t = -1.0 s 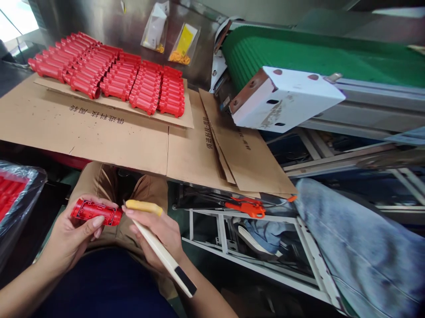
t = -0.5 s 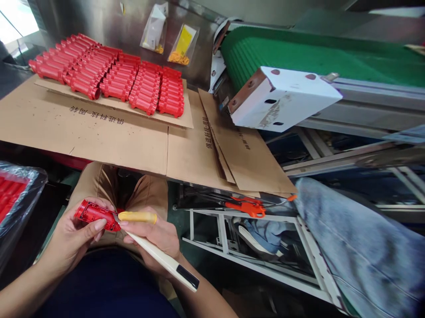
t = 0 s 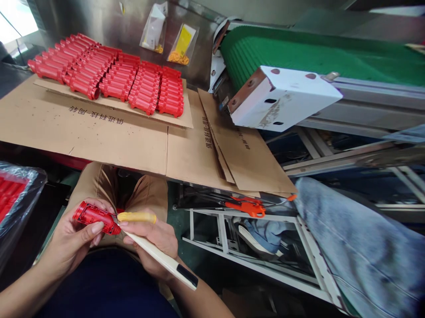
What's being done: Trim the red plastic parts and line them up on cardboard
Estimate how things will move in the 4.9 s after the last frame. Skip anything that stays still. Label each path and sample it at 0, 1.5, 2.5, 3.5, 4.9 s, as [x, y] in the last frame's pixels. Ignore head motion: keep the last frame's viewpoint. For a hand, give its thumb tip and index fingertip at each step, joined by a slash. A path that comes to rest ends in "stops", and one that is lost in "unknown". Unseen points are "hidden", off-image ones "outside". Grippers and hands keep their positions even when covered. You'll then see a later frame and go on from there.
red plastic part: [97, 218] [103, 208] stops
cream utility knife: [159, 254] [164, 236] [159, 260] [162, 245] [159, 218]
left hand: [107, 218]/[104, 209] [102, 207]/[98, 186] [103, 205]/[102, 190] [99, 208]/[91, 186] [102, 206]/[100, 186]
right hand: [123, 237]/[117, 229] [128, 225]/[124, 218] [125, 233]/[118, 226] [127, 231]/[123, 223] [133, 216]/[130, 211]

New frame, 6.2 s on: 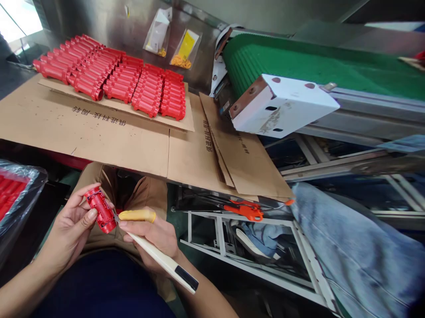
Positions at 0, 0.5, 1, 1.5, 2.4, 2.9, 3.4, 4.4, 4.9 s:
red plastic part: [102, 209] [103, 213] [106, 218] [102, 208] [104, 209] [111, 223] [111, 223] [110, 219] [114, 228]
cream utility knife: [159, 256] [162, 243] [164, 231] [161, 263] [157, 262] [155, 249] [152, 249] [166, 244] [168, 232]
left hand: [100, 206]/[98, 185] [103, 205]/[106, 189] [106, 211]/[109, 190] [100, 204]/[102, 183] [101, 207]/[103, 190] [113, 221]/[106, 204] [112, 221]/[106, 205] [109, 220]/[103, 200] [113, 221]/[112, 202]

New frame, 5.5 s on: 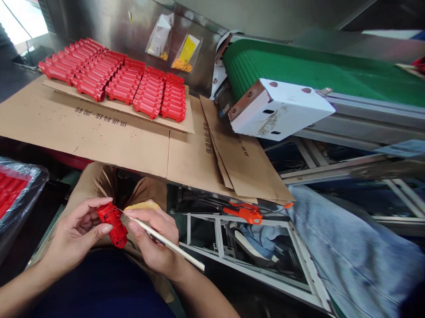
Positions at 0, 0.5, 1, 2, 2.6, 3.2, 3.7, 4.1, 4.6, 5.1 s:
red plastic part: [113, 224] [112, 222] [101, 212] [113, 221] [110, 220] [102, 212] [109, 218] [107, 226] [114, 202] [123, 175]
cream utility knife: [165, 241] [159, 246] [133, 263] [157, 251] [152, 253] [134, 270] [173, 235] [169, 238] [167, 233] [165, 209]
left hand: [111, 222]/[111, 201] [112, 222]/[109, 202] [107, 217]/[97, 203] [109, 219]/[105, 200] [108, 219]/[105, 200] [109, 220]/[105, 202] [106, 216]/[103, 196] [104, 210]/[109, 191] [111, 195]/[112, 179] [119, 174]/[118, 164]
right hand: [130, 223]/[124, 216] [125, 226]/[121, 216] [119, 228]/[113, 219] [127, 227]/[122, 211] [121, 230]/[115, 215] [114, 230]/[107, 217] [143, 211]/[139, 202] [137, 213]/[132, 206] [130, 208]/[125, 192] [134, 186]/[129, 171]

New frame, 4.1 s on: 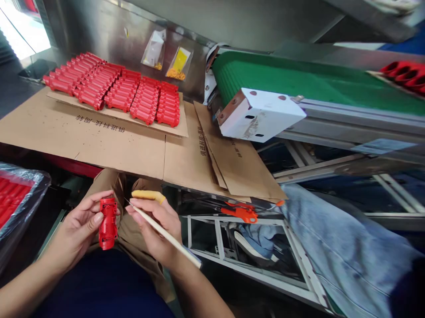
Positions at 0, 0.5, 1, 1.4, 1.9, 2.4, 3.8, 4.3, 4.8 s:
red plastic part: [108, 223] [115, 201] [122, 177] [119, 175] [118, 167] [120, 161] [23, 104] [24, 94] [25, 78]
cream utility knife: [165, 233] [162, 227] [160, 207] [171, 184] [167, 172] [177, 176] hidden [185, 176] [192, 174]
red plastic part: [60, 86] [60, 86] [60, 86] [60, 86] [60, 86] [60, 86] [60, 86] [60, 86] [85, 121]
left hand: [105, 210]/[110, 192] [111, 195]/[113, 181] [119, 176]/[118, 168] [115, 168]/[120, 162] [117, 163]/[132, 165] [114, 161]/[129, 172] [27, 103]/[19, 102] [35, 83]/[30, 75] [81, 122]/[83, 121]
right hand: [136, 212]/[130, 204] [129, 206]/[124, 191] [133, 187]/[128, 173] [150, 165]/[144, 158] [135, 170]/[133, 177] [143, 167]/[137, 171] unknown

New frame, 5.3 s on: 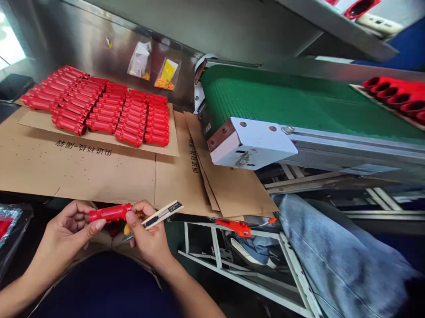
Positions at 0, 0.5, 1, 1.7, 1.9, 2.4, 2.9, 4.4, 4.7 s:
cream utility knife: [156, 218] [164, 225] [159, 247] [157, 281] [152, 272] [148, 269] [151, 268] [142, 261] [142, 260]
red plastic part: [110, 213] [115, 217] [107, 218] [98, 213] [98, 213] [98, 215] [97, 216] [101, 219] [103, 218]
left hand: [105, 222]/[97, 216] [100, 204]/[95, 220] [106, 212]/[97, 208] [95, 204]/[98, 194] [96, 203]/[99, 194] [96, 205]/[100, 195] [96, 204]/[100, 195] [107, 220]/[100, 218] [109, 221]/[101, 219]
right hand: [127, 211]/[129, 218] [135, 212]/[134, 223] [122, 228]/[122, 233] [110, 261]/[114, 232] [118, 243]/[110, 227] [111, 251]/[103, 238] [113, 250]/[104, 240] [114, 233]/[108, 221] [114, 232]/[107, 219]

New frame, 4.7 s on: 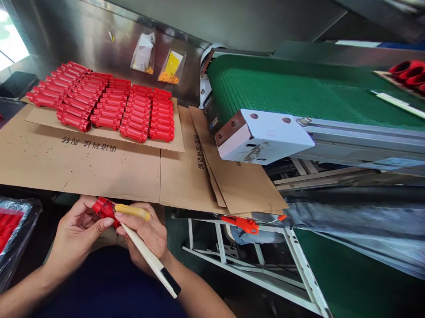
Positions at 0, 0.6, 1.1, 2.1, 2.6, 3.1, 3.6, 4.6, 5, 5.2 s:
cream utility knife: [149, 254] [152, 258] [157, 249] [163, 260] [161, 256] [164, 256] [167, 241] [173, 235] [157, 251] [155, 251]
red plastic part: [109, 213] [108, 214] [111, 219] [99, 214] [98, 216] [98, 216] [104, 212] [105, 213] [113, 222] [113, 223]
left hand: [115, 217]/[106, 214] [113, 217]/[105, 213] [112, 217]/[105, 210] [110, 215]/[109, 207] [106, 220]/[106, 209] [104, 219]/[104, 207] [105, 209]/[102, 192] [104, 211]/[100, 191] [114, 219]/[108, 204] [115, 220]/[109, 205]
right hand: [120, 227]/[113, 214] [122, 228]/[114, 217] [126, 226]/[121, 216] [127, 238]/[121, 227] [124, 236]/[118, 228] [129, 236]/[126, 227] [128, 228]/[126, 222] [137, 223]/[133, 218] [124, 234]/[118, 219] [125, 234]/[119, 220]

